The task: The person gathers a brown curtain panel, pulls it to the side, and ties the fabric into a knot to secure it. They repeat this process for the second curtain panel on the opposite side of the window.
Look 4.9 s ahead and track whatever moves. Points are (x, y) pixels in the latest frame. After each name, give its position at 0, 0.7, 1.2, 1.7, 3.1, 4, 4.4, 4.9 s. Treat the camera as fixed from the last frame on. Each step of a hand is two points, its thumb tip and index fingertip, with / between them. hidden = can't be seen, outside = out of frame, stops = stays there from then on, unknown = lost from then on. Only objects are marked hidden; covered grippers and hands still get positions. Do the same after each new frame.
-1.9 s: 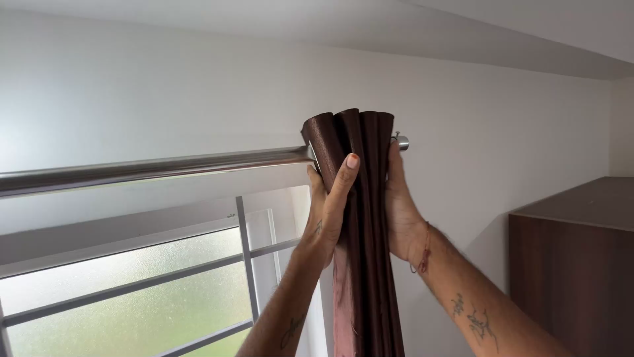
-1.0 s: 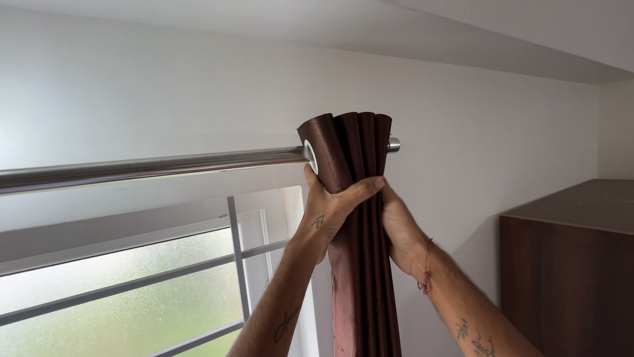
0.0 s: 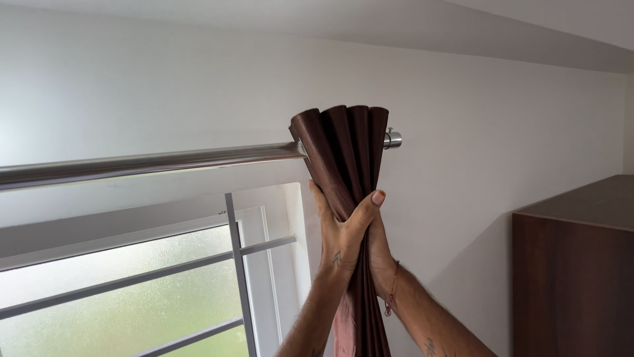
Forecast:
brown curtain panel: (355, 203) (349, 217) (355, 232) (356, 234) (370, 276) (374, 285) (363, 280) (376, 294)
left hand: (379, 198)/(309, 190) (384, 224)/(321, 204) (356, 258)/(320, 231) (343, 253)/(325, 234) (355, 279)/(348, 254) (360, 286)/(362, 274) (348, 286)/(359, 274) (358, 301)/(367, 284)
right hand: (374, 199)/(343, 201) (379, 220)/(354, 206) (393, 235)/(342, 229) (372, 243)/(354, 234) (385, 271)/(356, 259) (380, 283)/(360, 269) (379, 286)/(352, 273) (380, 293)/(356, 285)

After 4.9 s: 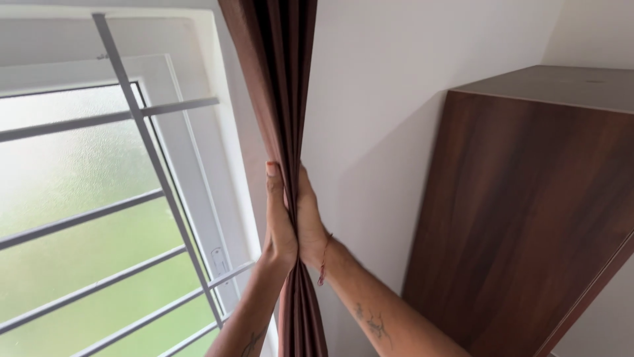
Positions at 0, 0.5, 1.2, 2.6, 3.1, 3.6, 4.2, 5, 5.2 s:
brown curtain panel: (291, 171) (290, 192) (290, 215) (302, 253) (305, 259) (308, 263) (303, 252) (292, 177) (290, 141)
left hand: (268, 174)/(285, 164) (267, 196)/(282, 188) (271, 226)/(282, 216) (288, 282)/(300, 272) (294, 281)/(296, 270) (298, 284)/(298, 271) (279, 301)/(306, 313) (223, 206)/(265, 185) (241, 190)/(270, 219)
right hand: (294, 167)/(273, 164) (296, 187)/(283, 177) (284, 230)/(278, 228) (300, 272)/(297, 277) (302, 278)/(295, 279) (304, 281)/(293, 288) (316, 311)/(316, 302) (359, 164)/(323, 162) (342, 157)/(298, 165)

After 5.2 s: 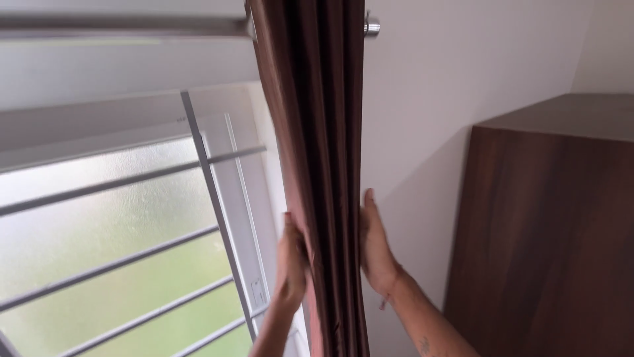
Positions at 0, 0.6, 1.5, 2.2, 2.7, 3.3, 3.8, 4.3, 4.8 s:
brown curtain panel: (324, 178) (318, 152) (320, 147) (313, 121) (313, 136) (312, 139) (314, 142) (312, 148) (314, 151)
left hand: (281, 221)/(302, 247) (256, 180)/(301, 200) (269, 164)/(300, 168) (298, 169)/(308, 166) (285, 172)/(288, 184) (274, 159)/(293, 159) (265, 162)/(286, 191) (264, 151)/(278, 161) (261, 152)/(285, 173)
right hand: (371, 195)/(330, 199) (375, 176)/(346, 175) (310, 206)/(358, 134) (281, 123)/(322, 135) (290, 147)/(341, 160) (303, 158)/(355, 170) (313, 163)/(360, 185) (313, 174)/(350, 199) (310, 177)/(342, 201)

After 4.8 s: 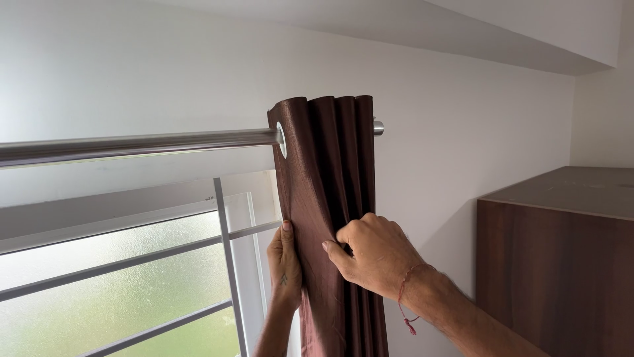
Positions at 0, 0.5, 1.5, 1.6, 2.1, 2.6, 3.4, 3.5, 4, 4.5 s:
brown curtain panel: (330, 223) (332, 221) (325, 234) (325, 234) (328, 232) (333, 237) (331, 255) stops
left hand: (283, 224)/(303, 242) (297, 226)/(302, 237) (392, 319)/(373, 278) (388, 322)/(376, 272) (370, 331)/(362, 308) outside/(370, 355) (380, 345)/outside (382, 346)/outside (385, 351)/outside (382, 350)/outside
right hand: (328, 247)/(357, 268) (323, 249)/(347, 270) (330, 247)/(367, 266) (329, 248)/(366, 265) (329, 248)/(365, 257) (324, 267)/(359, 291) (327, 280)/(354, 290) (327, 281)/(354, 292) (325, 284)/(355, 297) (325, 285)/(355, 301)

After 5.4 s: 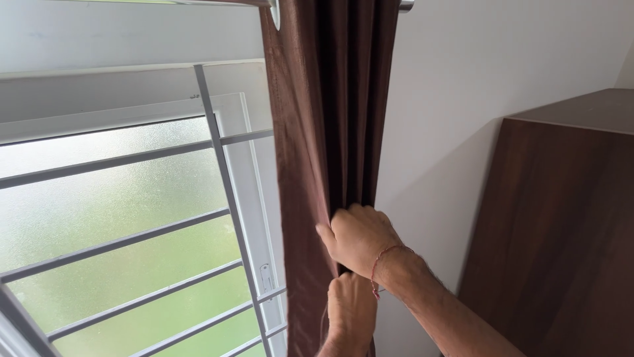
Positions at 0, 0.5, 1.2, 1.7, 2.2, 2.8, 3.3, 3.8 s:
brown curtain panel: (328, 174) (330, 179) (325, 191) (323, 215) (319, 227) (314, 244) (314, 253) (317, 259)
left hand: (359, 306)/(361, 303) (362, 300)/(361, 289) (352, 331)/(355, 305) (346, 343)/(343, 342) (343, 348)/(345, 325) outside outside outside
right hand: (321, 229)/(349, 250) (325, 265)/(343, 266) (319, 293)/(337, 300) (317, 295)/(333, 306) (315, 312)/(328, 317) (307, 322)/(322, 326) (305, 334)/(319, 341) (306, 339)/outside

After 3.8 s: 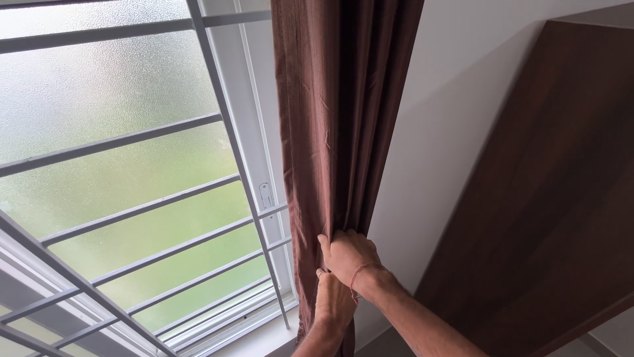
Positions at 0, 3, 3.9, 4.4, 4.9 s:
brown curtain panel: (334, 171) (353, 180) (352, 173) (356, 183) (355, 176)
left hand: (348, 291)/(340, 284) outside/(357, 345) unknown
right hand: (323, 239)/(336, 255) (325, 307)/(335, 315) (330, 283)/(339, 297) (343, 289)/(352, 296) (332, 318)/(342, 320)

